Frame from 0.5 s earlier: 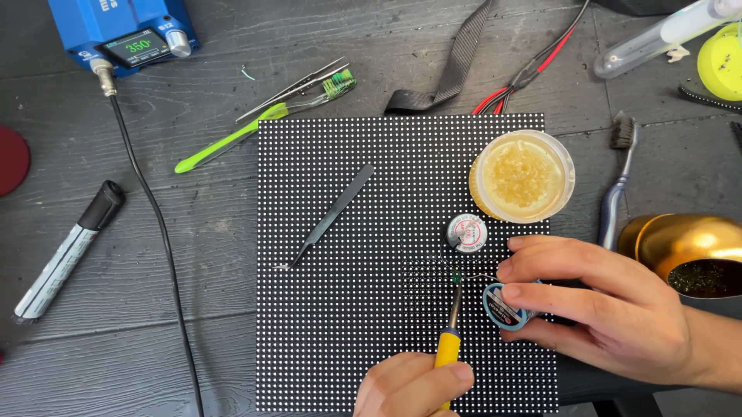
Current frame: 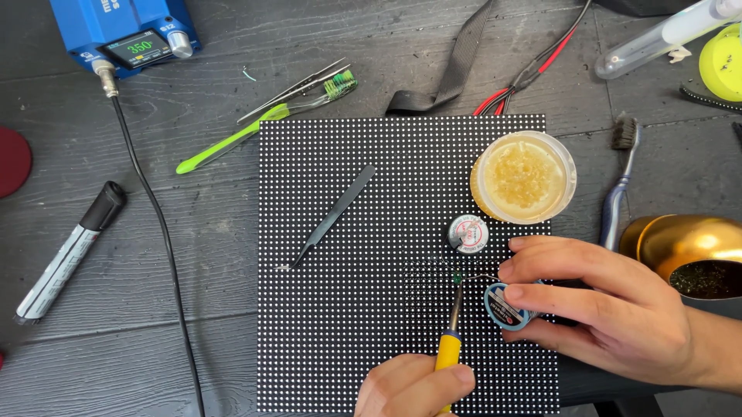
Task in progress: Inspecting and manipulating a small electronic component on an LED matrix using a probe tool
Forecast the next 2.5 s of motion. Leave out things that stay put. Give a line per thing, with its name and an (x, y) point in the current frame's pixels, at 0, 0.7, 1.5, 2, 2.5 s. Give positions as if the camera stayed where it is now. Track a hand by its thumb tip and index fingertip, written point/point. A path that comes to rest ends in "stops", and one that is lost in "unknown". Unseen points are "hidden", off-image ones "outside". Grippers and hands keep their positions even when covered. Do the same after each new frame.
right hand: (521, 337)/(512, 296) (523, 334)/(519, 303) stops

